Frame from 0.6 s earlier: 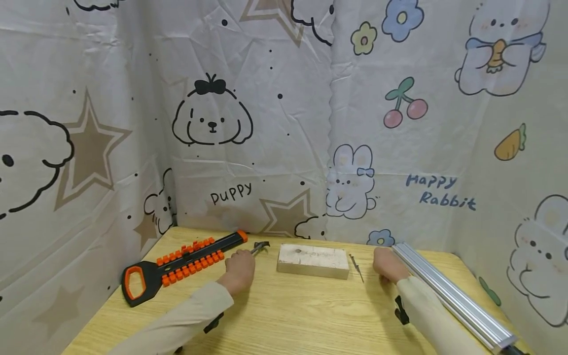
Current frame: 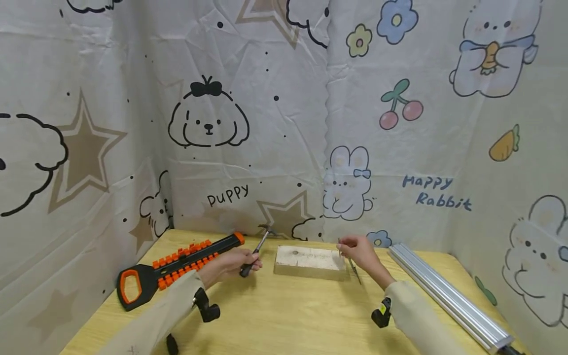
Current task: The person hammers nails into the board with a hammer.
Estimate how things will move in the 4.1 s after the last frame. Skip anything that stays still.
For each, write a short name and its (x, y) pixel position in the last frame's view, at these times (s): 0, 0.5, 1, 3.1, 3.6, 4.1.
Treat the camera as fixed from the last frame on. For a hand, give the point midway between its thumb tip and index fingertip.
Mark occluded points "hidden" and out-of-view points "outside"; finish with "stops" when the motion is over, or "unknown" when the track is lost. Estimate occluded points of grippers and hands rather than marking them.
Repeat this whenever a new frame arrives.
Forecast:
small claw hammer with black grip: (257, 250) (265, 240) (267, 239) (279, 235) stops
thin steel nail: (340, 250) (310, 247) (292, 248) (302, 248) stops
left hand: (262, 257) (263, 250) (264, 248) (274, 242) unknown
right hand: (338, 244) (309, 238) (290, 240) (301, 244) stops

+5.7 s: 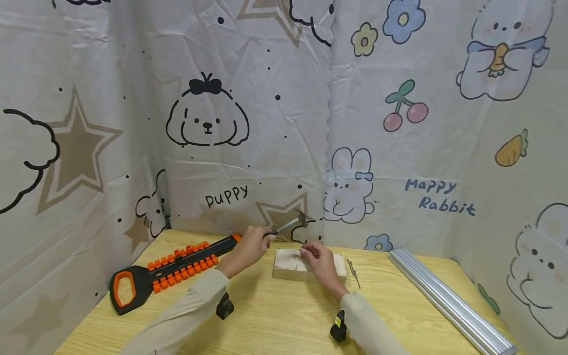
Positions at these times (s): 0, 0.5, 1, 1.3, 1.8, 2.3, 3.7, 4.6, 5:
small claw hammer with black grip: (280, 230) (273, 216) (278, 240) (280, 234) (285, 245) (278, 250) (270, 255) (271, 255) (278, 257)
thin steel nail: hidden hidden hidden hidden hidden hidden (354, 271) (332, 253) (314, 247)
left hand: (273, 238) (274, 235) (271, 245) (282, 246) (292, 255) (279, 261) (266, 264) (268, 264) (277, 266)
right hand: (299, 247) (300, 247) (299, 248) (299, 247) (311, 245) (339, 257) (361, 274) (331, 243) (314, 237)

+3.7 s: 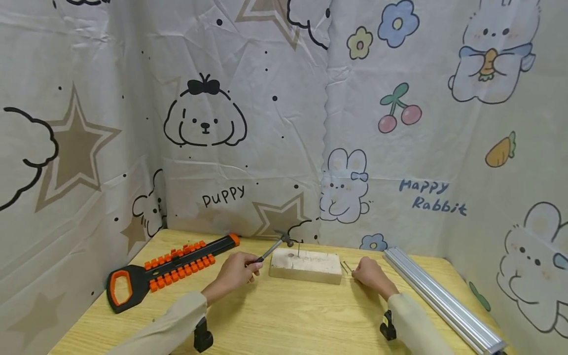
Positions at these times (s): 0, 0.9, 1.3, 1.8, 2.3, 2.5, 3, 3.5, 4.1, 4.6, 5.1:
small claw hammer with black grip: (266, 254) (267, 254) (275, 256) (273, 257) (278, 221) (283, 241) (283, 226) (280, 240) (284, 239) (282, 233) (284, 242)
thin steel nail: (350, 270) (328, 252) (310, 246) (306, 251) stops
left hand: (263, 263) (265, 263) (273, 265) (273, 266) (278, 232) (279, 244) (279, 236) (275, 243) stops
right hand: (356, 273) (327, 242) (310, 237) (304, 245) stops

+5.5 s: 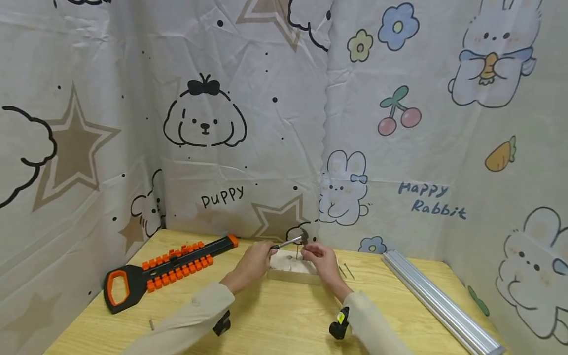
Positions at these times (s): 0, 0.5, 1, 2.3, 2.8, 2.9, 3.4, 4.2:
small claw hammer with black grip: (282, 244) (283, 235) (276, 246) (264, 250) (263, 245) (262, 243) (260, 250) (264, 253)
left hand: (275, 248) (279, 248) (279, 251) (264, 259) (262, 252) (261, 251) (257, 258) (264, 261)
right hand: (301, 248) (302, 248) (302, 248) (340, 250) (348, 261) (348, 264) stops

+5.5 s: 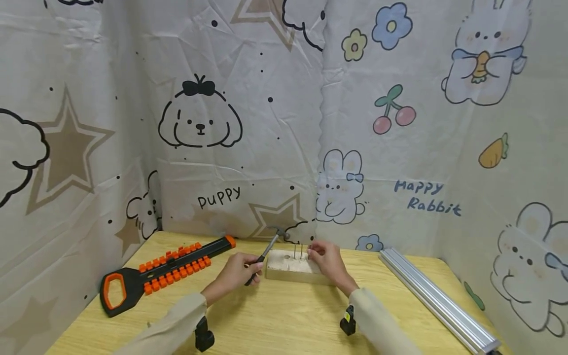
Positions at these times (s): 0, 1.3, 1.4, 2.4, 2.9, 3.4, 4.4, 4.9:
small claw hammer with black grip: (265, 253) (285, 236) (286, 236) (283, 238) (285, 240) (288, 241) (282, 244) (275, 248)
right hand: (306, 249) (306, 250) (306, 249) (306, 249) (306, 250) (306, 249) (315, 245) (340, 258)

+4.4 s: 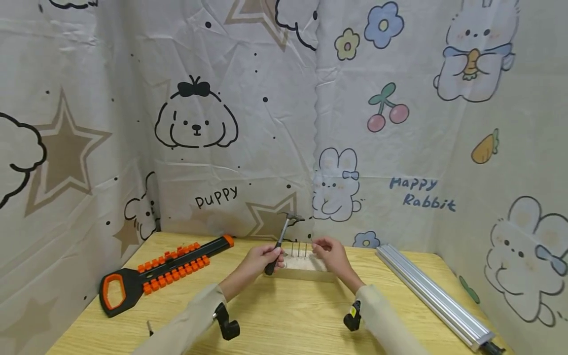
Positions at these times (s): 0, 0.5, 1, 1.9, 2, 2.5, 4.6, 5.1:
small claw hammer with black grip: (280, 242) (272, 246) (272, 252) (272, 257) (272, 258) (268, 257) (285, 227) (289, 241)
thin steel nail: hidden (338, 268) (338, 267) (323, 252) (319, 250) (312, 251) stops
left hand: (282, 249) (274, 253) (274, 260) (273, 265) (273, 265) (270, 265) (284, 242) (283, 243)
right hand: (312, 243) (337, 255) (339, 263) (322, 241) (317, 241) (310, 243) stops

